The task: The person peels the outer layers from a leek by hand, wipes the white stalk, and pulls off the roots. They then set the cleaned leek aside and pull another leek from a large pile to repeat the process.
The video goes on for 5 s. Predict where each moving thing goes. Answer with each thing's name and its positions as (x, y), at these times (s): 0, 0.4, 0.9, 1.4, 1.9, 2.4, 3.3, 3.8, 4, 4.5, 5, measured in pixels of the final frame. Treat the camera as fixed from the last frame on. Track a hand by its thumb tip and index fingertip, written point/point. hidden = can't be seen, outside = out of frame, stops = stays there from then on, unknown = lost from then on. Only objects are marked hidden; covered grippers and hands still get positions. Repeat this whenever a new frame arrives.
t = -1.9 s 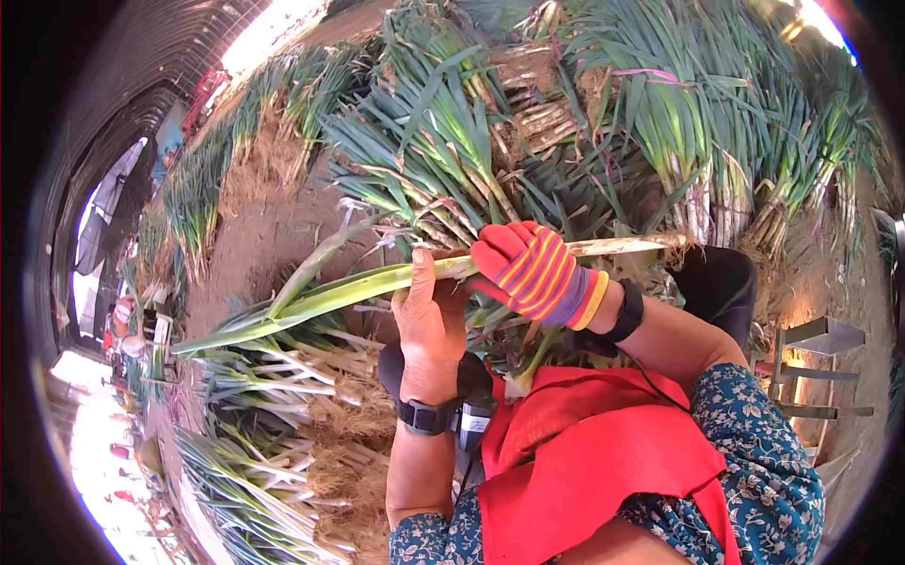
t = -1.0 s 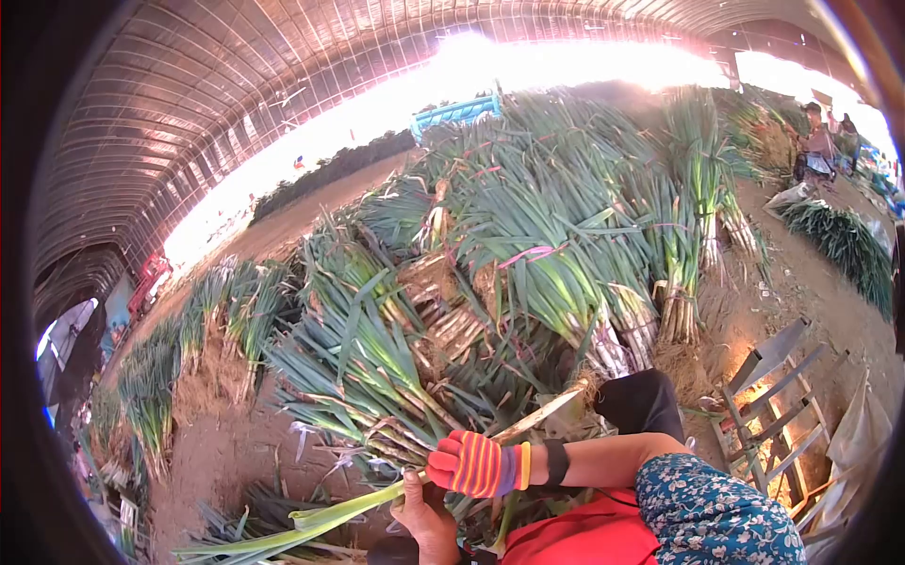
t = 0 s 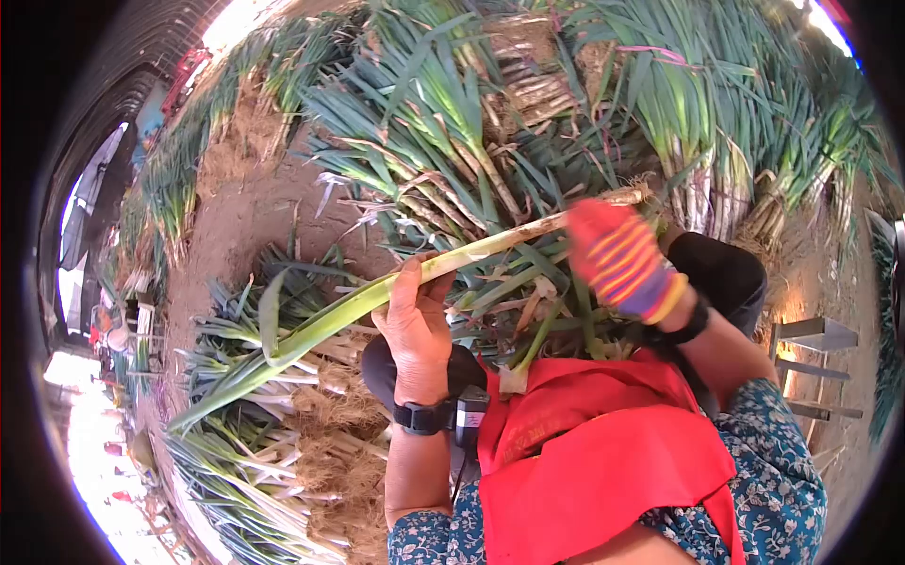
slender leek: (421, 273) (449, 290) (412, 302) (445, 288) (437, 312) (380, 319) (416, 344) (412, 330) (381, 326) (362, 319) (361, 345)
left hand: (406, 268)/(415, 260) (451, 284)/(456, 266) (362, 315)/(383, 295) (413, 291)/(429, 276) (443, 309)/(443, 293) (331, 330)/(341, 324) (417, 337)/(431, 329) (380, 319)/(400, 314) (332, 332)/(350, 323) (295, 348)/(302, 338) (326, 363)/(319, 349)
right hand: (583, 248)/(578, 218) (495, 293)/(483, 270) (641, 206)/(645, 198) (484, 301)/(474, 268) (526, 265)/(532, 253) (677, 201)/(680, 182) (521, 368)/(522, 357) (528, 382)/(536, 378) (585, 314)/(584, 305) (547, 250)/(551, 224) (489, 304)/(468, 281)

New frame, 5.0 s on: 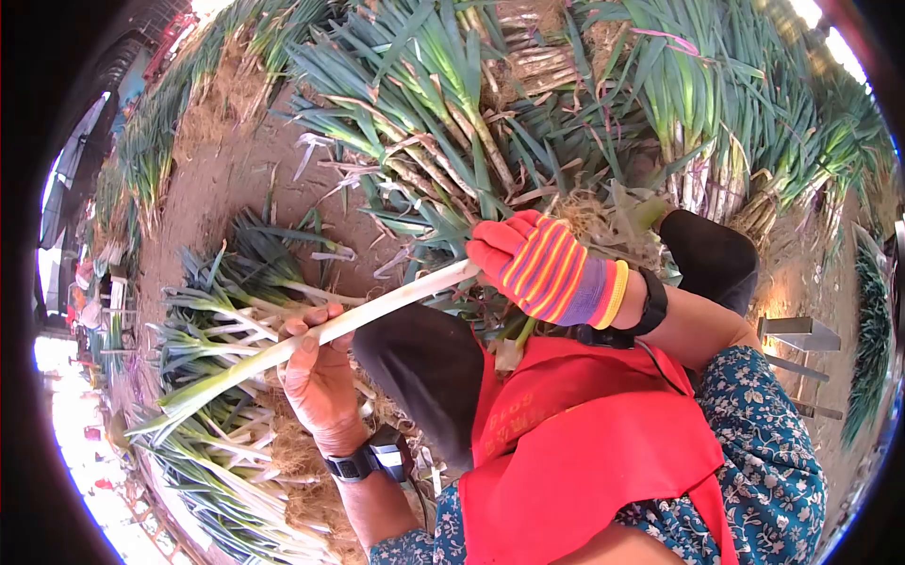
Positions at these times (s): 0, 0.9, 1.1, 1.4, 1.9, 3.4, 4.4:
slender leek: (353, 319) (374, 323) (340, 317) (340, 299) (280, 294) hidden hidden
thick leek with fanned leaves: hidden hidden hidden hidden hidden (453, 115) (401, 154)
left hand: (311, 340)/(301, 324) (339, 345)/(330, 324) (284, 338)/(282, 321) (299, 309)/(300, 293) (248, 282)/(261, 283) (466, 109)/(460, 102) (379, 143)/(377, 125)
right hand: (502, 274)/(481, 247) (596, 220)/(601, 213) (609, 219)/(611, 212) (531, 252)/(519, 239) (552, 231)/(559, 226) (542, 210)/(545, 170) (576, 255)/(576, 209)

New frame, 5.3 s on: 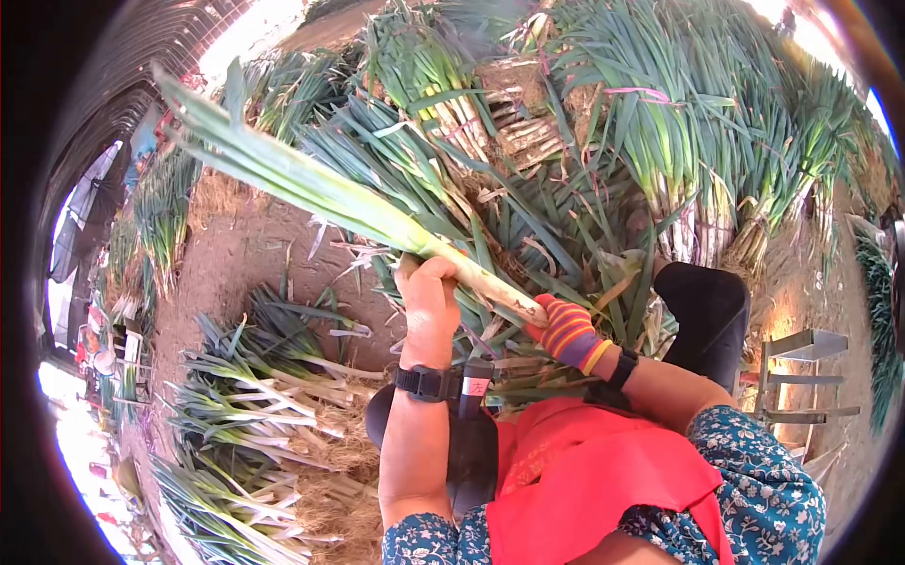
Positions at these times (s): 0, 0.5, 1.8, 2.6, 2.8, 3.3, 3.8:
thick leek with fanned leaves: (417, 240) (414, 241) (403, 313) (360, 362) (348, 380) (350, 382) (373, 368)
left hand: (450, 267)/(444, 235) (463, 278)/(451, 247) (440, 305)/(441, 298) (300, 366)/(311, 362) (298, 382)/(316, 371) (325, 388)/(337, 377) (365, 380)/(359, 343)
right hand: (526, 326)/(535, 307) (520, 360)/(514, 345) (633, 294)/(636, 292) (516, 333)/(503, 283) (515, 316)/(511, 289) (608, 256)/(617, 253) (520, 340)/(506, 307)

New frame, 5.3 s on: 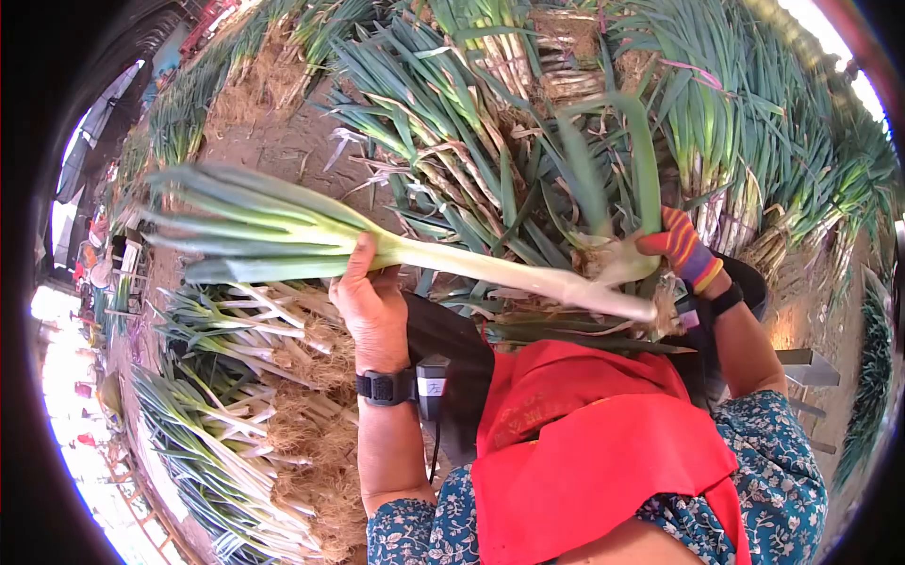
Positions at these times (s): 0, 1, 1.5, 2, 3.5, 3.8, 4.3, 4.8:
thick leek with fanned leaves: (396, 250) (420, 245) (418, 258) (385, 275) (382, 271) (363, 272) (222, 251) hidden
left hand: (361, 237)/(357, 229) (402, 238)/(409, 226) (403, 255)/(421, 233) (327, 272)/(347, 257) (393, 271)/(375, 258) (438, 269)/(421, 256) (299, 258)/(291, 250) (426, 232)/(432, 226)
right hand: (643, 251)/(640, 238) (530, 286)/(532, 275) (544, 298)/(547, 295) (652, 270)/(654, 262) (641, 233)/(641, 218) (491, 269)/(497, 247) (408, 310)/(399, 269) (507, 185)/(506, 174)

